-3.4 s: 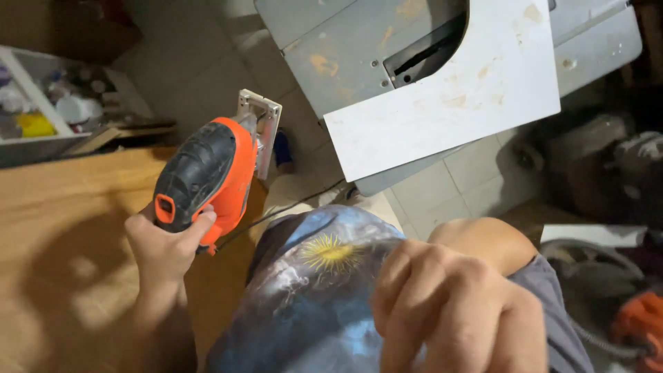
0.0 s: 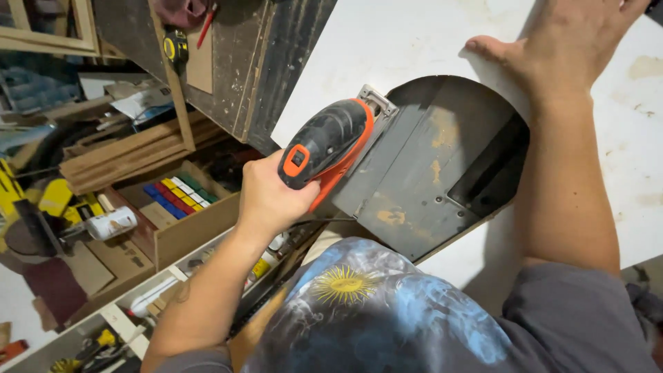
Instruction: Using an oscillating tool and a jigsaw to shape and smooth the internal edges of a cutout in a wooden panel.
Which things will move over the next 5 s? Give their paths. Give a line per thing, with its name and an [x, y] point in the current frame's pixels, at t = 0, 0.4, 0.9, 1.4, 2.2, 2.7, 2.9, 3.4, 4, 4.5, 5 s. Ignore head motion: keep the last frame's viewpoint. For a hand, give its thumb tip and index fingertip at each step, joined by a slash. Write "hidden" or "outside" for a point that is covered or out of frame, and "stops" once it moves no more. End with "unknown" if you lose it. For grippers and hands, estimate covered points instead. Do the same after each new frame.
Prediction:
orange and black jigsaw: [334, 145] [337, 138] [340, 134] [342, 130] [343, 125] [345, 122] [346, 120] [350, 128] [344, 121] stops
left hand: [308, 184]/[289, 187] [313, 177]/[295, 179] [315, 173]/[300, 170] [319, 172]/[302, 169] [321, 166]/[301, 166] [322, 163]/[300, 164] [323, 162]/[299, 163] [327, 175]/[315, 169] [316, 162]/[298, 164] stops

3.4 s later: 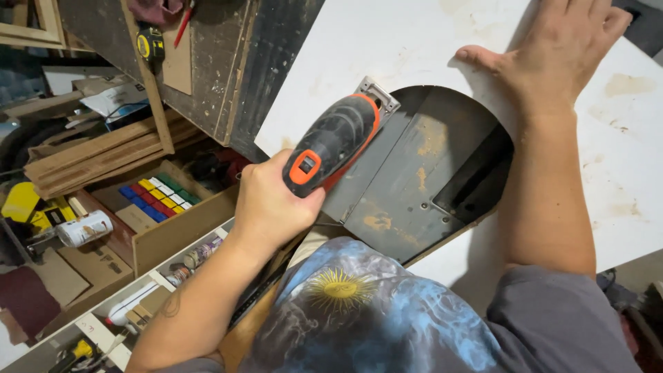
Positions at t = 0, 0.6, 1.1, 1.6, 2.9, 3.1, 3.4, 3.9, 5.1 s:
left hand: [313, 188]/[301, 182] [301, 176]/[283, 179] [304, 176]/[282, 177] [305, 175]/[285, 176] [303, 173]/[287, 171] [303, 172]/[290, 168] [305, 171]/[287, 170] [300, 178]/[284, 177] [296, 182]/[281, 181]

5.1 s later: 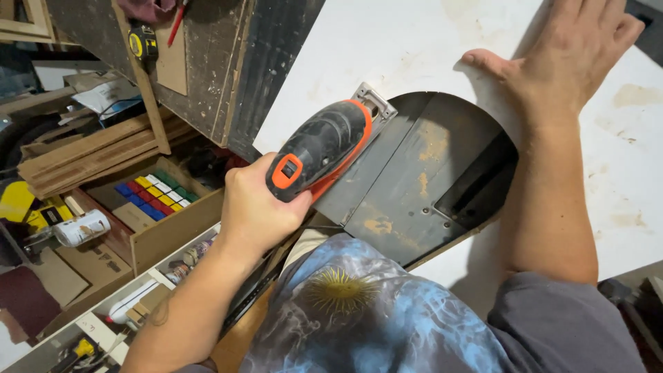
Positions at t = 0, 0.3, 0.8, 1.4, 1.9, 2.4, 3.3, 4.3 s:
orange and black jigsaw: [325, 148] [332, 141] [326, 173] [221, 252] [194, 260] [175, 233] [219, 232] [252, 285]
white wooden panel with arched cutout: [500, 86] [501, 85] [503, 83] [501, 99] [500, 79] [526, 100] [534, 194] [531, 192]
left hand: [298, 192]/[282, 191] [304, 185]/[290, 181] [299, 219]/[282, 219] [217, 287]/[201, 299] [192, 292]/[183, 301] [178, 256]/[170, 251] [217, 259]/[206, 257] [252, 313]/[237, 314]
right hand: [466, 65]/outside [461, 55]/outside [462, 58]/outside [357, 128]/[380, 61] [390, 105]/[389, 66] [480, 239]/[490, 246] [462, 262]/[477, 255] [449, 248]/[468, 223]

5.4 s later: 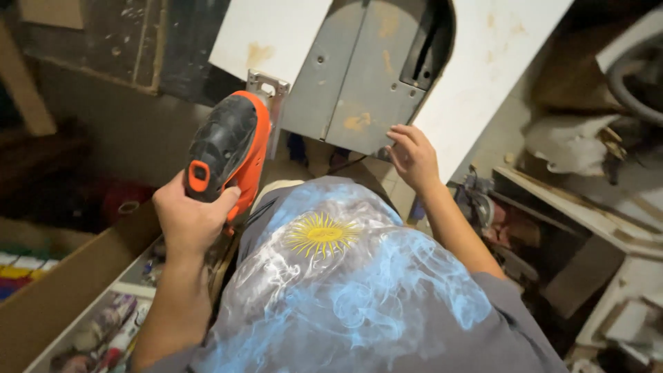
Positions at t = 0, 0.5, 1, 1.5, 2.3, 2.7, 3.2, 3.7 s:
orange and black jigsaw: [232, 148] [280, 137] [346, 145] [343, 159] [349, 149] [346, 150] [379, 139] [453, 102]
white wooden panel with arched cutout: [468, 12] [478, 26] [472, 19] [468, 25] [467, 41] [467, 29] stops
left hand: [231, 188]/[216, 193] [264, 175]/[249, 179] [340, 187]/[330, 189] [340, 198]/[331, 199] [344, 189]/[335, 192] [342, 189]/[333, 191] [372, 178]/[362, 178] [441, 142]/[432, 140]
right hand: [385, 149]/[386, 134] [415, 151]/[420, 140] [454, 125]/[456, 114] [450, 119]/[453, 108] [453, 121]/[454, 110] [453, 120]/[454, 109] [453, 119]/[453, 108] [464, 107]/[467, 97]

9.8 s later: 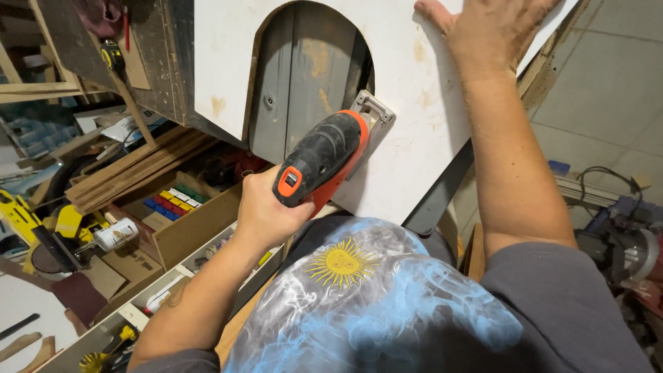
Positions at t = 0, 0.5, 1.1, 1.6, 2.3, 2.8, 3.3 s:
orange and black jigsaw: [328, 155] [328, 154] [328, 151] [329, 150] [330, 147] [332, 144] [332, 142]

